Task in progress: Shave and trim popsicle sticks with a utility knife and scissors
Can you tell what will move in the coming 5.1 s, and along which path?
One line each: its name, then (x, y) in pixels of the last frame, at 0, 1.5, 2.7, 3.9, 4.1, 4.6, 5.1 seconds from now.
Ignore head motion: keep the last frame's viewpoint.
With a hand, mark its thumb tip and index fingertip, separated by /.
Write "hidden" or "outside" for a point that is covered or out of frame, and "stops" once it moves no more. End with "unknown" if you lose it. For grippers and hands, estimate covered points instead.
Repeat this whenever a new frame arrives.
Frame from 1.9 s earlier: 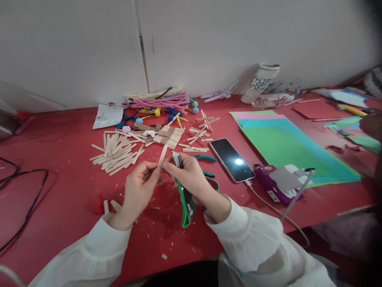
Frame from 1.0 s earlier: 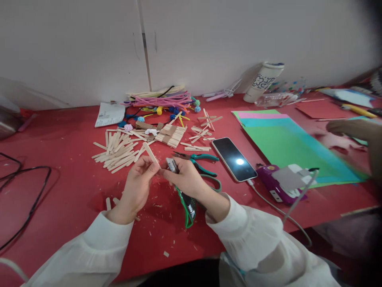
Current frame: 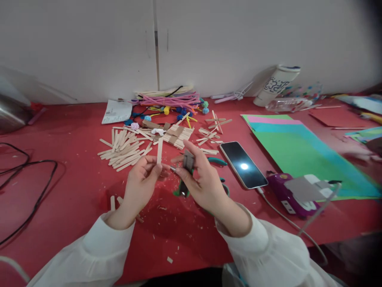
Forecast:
green and black utility knife: (186, 174) (189, 189) (193, 190) (189, 191) (190, 192) (194, 201) (192, 193)
wooden popsicle stick: (160, 153) (165, 158) (170, 161) (166, 159) (168, 159) (168, 163) (165, 157)
left hand: (165, 162)/(159, 163) (167, 170)/(168, 170) (166, 171)/(170, 175) (165, 168)/(168, 171) (165, 169)/(168, 172) (165, 172)/(167, 178) (165, 168)/(165, 172)
right hand: (181, 168)/(178, 146) (181, 184)/(168, 161) (183, 184)/(173, 161) (176, 181)/(169, 166) (177, 181)/(168, 169) (175, 181)/(170, 185) (175, 173)/(176, 175)

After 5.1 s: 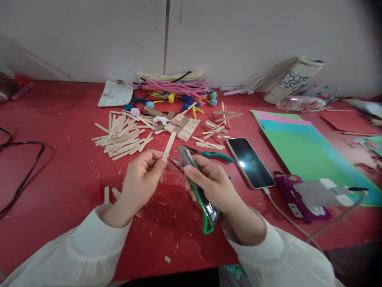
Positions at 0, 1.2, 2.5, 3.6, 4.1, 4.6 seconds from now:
green and black utility knife: (198, 190) (199, 174) (211, 171) (192, 179) (190, 177) (198, 177)
wooden popsicle stick: (168, 147) (186, 162) (184, 160) (173, 155) stops
left hand: (167, 159)/(167, 164) (182, 177)/(191, 173) (177, 165)/(176, 167) (168, 160)/(165, 164) (171, 162)/(166, 169) (170, 162)/(166, 167)
right hand: (181, 167)/(180, 168) (187, 166)/(192, 172) (196, 152)/(198, 157) (180, 175)/(183, 178) (180, 176)/(183, 179) (181, 169)/(192, 179)

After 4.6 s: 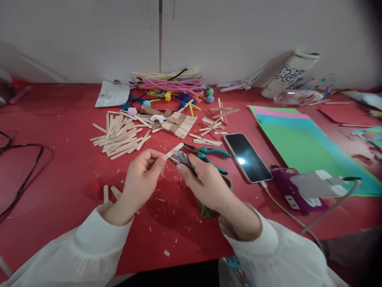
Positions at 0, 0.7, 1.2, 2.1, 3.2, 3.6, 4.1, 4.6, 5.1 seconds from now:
green and black utility knife: (194, 172) (206, 176) (212, 197) (261, 250) (225, 240) (223, 237) (235, 229) (232, 237) (223, 238)
wooden popsicle stick: (171, 153) (176, 168) (182, 201) (184, 197) stops
left hand: (166, 158)/(163, 164) (174, 166)/(171, 174) (167, 199)/(168, 206) (175, 206)/(176, 209) (166, 219)/(180, 208) (165, 221)/(180, 211) (165, 222)/(180, 212) (171, 224)/(180, 209) (168, 224)/(177, 217)
right hand: (178, 165)/(189, 175) (187, 159)/(197, 167) (200, 198)/(200, 181) (260, 224)/(239, 183) (199, 210)/(194, 210) (197, 210)/(193, 213) (197, 202)/(196, 206) (199, 206)/(197, 207) (196, 208)/(191, 211)

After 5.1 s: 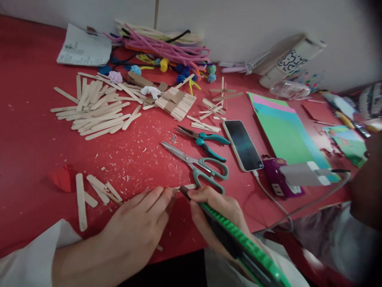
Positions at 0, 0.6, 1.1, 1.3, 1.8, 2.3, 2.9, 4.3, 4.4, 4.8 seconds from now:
green and black utility knife: (230, 235) (242, 233) (236, 244) (236, 240) (233, 241) (225, 240) (244, 233) (242, 222) (241, 224) (247, 221)
left hand: (160, 216)/(170, 207) (164, 214)/(174, 196) (161, 214)/(174, 196) (160, 215)/(173, 198) (162, 215)/(174, 197) (159, 217)/(169, 208) (162, 213)/(174, 195) (159, 212)/(173, 197) (162, 213)/(174, 196) (162, 213)/(174, 194)
right hand: (195, 200)/(191, 204) (197, 197)/(200, 198) (195, 201)/(195, 203) (196, 201)/(195, 203) (196, 201)/(194, 203) (191, 200)/(189, 203) (200, 195)/(200, 197) (194, 193)/(194, 196) (197, 191)/(197, 194) (202, 192)/(202, 193)

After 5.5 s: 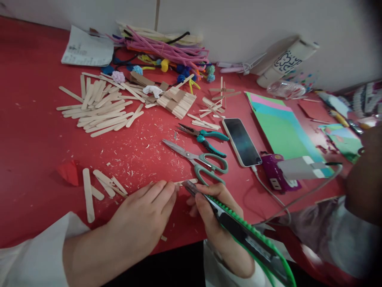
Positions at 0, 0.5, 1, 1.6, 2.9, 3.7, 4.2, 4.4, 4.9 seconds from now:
green and black utility knife: (238, 230) (236, 228) (231, 230) (229, 231) (239, 220) (224, 225) (241, 205) (242, 218) (238, 225)
left hand: (166, 208)/(175, 190) (164, 207)/(176, 189) (166, 207)/(176, 191) (164, 208)/(176, 191) (165, 209)/(175, 193) (157, 212)/(173, 198) (165, 210)/(176, 190) (167, 209)/(176, 192) (165, 209)/(175, 195)
right hand: (196, 192)/(195, 193) (197, 194)/(194, 187) (198, 194)/(193, 189) (197, 195)/(193, 189) (199, 187)/(193, 185) (191, 190)/(183, 189) (199, 183)/(192, 182) (198, 187)/(192, 185) (196, 188)/(188, 186)

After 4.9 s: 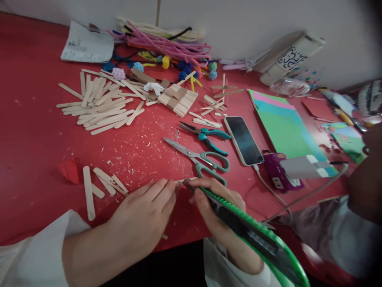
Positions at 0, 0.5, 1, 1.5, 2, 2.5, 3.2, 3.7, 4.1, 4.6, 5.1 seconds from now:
green and black utility knife: (240, 225) (241, 210) (256, 230) (254, 234) (249, 219) (247, 217) (273, 229) (255, 235) (249, 226) (250, 243) (245, 248)
wooden popsicle stick: (181, 183) (179, 182) (187, 189) (185, 190) (185, 191) (185, 191) (185, 191) (186, 192) (178, 192) (178, 190) (180, 193)
left hand: (165, 208)/(176, 193) (159, 205)/(175, 194) (175, 209)/(181, 188) (179, 228)/(182, 191) (175, 237)/(184, 200) (177, 241)/(185, 200) (177, 238)/(185, 196) (172, 203)/(190, 190) (173, 208)/(184, 182) (178, 211)/(181, 178) (180, 208)/(179, 179)
right hand: (197, 187)/(189, 185) (195, 182)/(186, 182) (213, 188)/(209, 183) (206, 197)/(202, 189) (205, 194)/(203, 190) (204, 191)/(202, 192) (220, 194)/(218, 190) (208, 203)/(210, 196) (202, 198)/(203, 190) (203, 209)/(201, 203) (202, 208)/(198, 203)

